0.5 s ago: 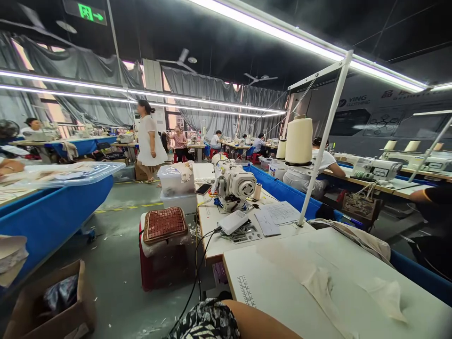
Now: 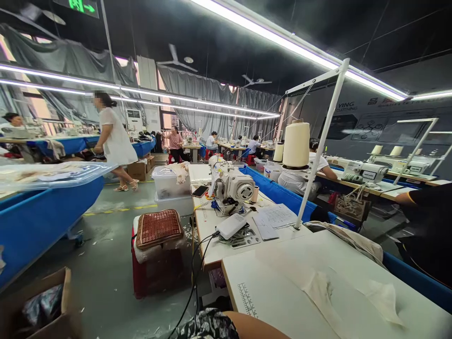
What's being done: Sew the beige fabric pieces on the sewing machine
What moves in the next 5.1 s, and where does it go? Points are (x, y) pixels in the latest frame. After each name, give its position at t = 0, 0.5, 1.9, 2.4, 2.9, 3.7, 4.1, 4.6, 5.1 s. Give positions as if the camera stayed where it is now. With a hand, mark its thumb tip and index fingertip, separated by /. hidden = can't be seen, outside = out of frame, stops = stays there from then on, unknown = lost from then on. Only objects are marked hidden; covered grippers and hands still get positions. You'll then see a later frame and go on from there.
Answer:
sheer beige fabric piece: hidden hidden hidden hidden (317, 290) outside outside outside outside

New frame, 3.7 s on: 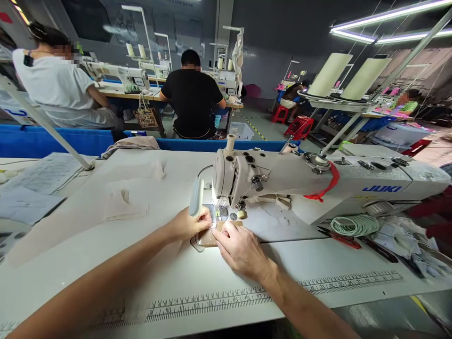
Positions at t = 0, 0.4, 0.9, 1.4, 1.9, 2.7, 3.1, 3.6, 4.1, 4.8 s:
sheer beige fabric piece: (152, 259) (157, 260) (159, 260) (160, 246) (158, 248) (160, 244) (159, 243) (159, 243) (163, 249) (168, 271)
left hand: (211, 223)/(206, 227) (211, 224)/(206, 226) (212, 226)/(209, 226) (212, 237)/(219, 237) (211, 239)/(214, 227) (215, 235)/(213, 228) (214, 234)/(213, 229) unknown
right hand: (221, 241)/(217, 238) (227, 240)/(222, 242) (223, 241)/(215, 230) (221, 243)/(218, 239) (231, 230)/(224, 226) (236, 222)/(232, 221) (238, 208)/(240, 219) (234, 210)/(236, 218) (235, 217)/(236, 228) (207, 232)/(200, 227)

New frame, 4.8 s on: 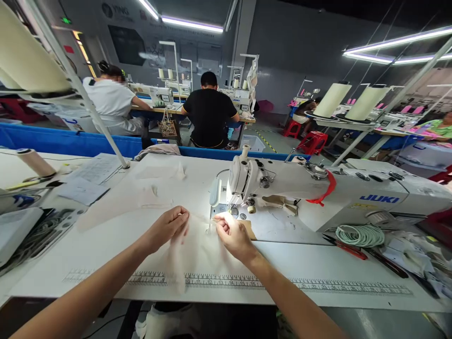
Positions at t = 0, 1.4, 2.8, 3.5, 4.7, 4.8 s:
sheer beige fabric piece: hidden (171, 237) (159, 222) (160, 219) (161, 217) (161, 216)
right hand: (221, 224)/(215, 220) (238, 240)/(226, 232) (236, 233)/(228, 227) (249, 224)/(240, 221) (245, 210)/(246, 217) (244, 212)/(244, 216)

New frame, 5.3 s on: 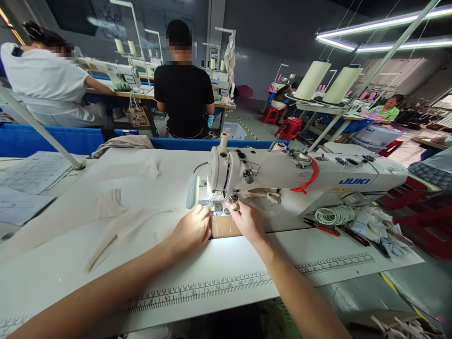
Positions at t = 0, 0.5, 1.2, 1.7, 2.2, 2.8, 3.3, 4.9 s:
sheer beige fabric piece: (127, 231) (127, 233) outside (168, 338) hidden hidden hidden hidden
right hand: (230, 204)/(231, 212) (229, 210)/(231, 220) outside (208, 321)/(207, 315) (268, 217)/(266, 220) (264, 210)/(260, 208) (263, 209)/(261, 208) (206, 235)/(201, 228)

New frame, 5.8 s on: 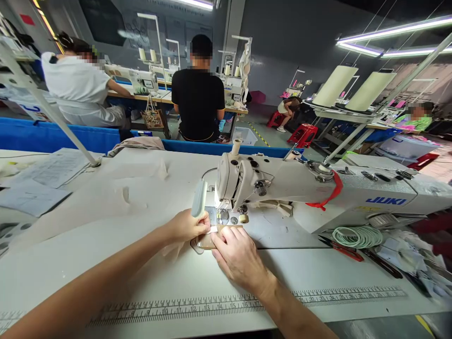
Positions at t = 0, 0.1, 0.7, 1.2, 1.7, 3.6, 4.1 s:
sheer beige fabric piece: (173, 249) (172, 247) (168, 245) (162, 247) (161, 243) (165, 233) (165, 233)
left hand: (206, 229)/(205, 232) (208, 229)/(205, 231) (208, 228)/(205, 229) (208, 239)/(215, 242) (211, 242)/(217, 231) (215, 233)/(222, 225) (215, 233)/(217, 230)
right hand: (214, 248)/(215, 244) (214, 249)/(214, 242) (221, 243)/(217, 239) (217, 243)/(217, 242) (230, 229)/(226, 222) (235, 218)/(235, 220) (239, 214)/(238, 219)

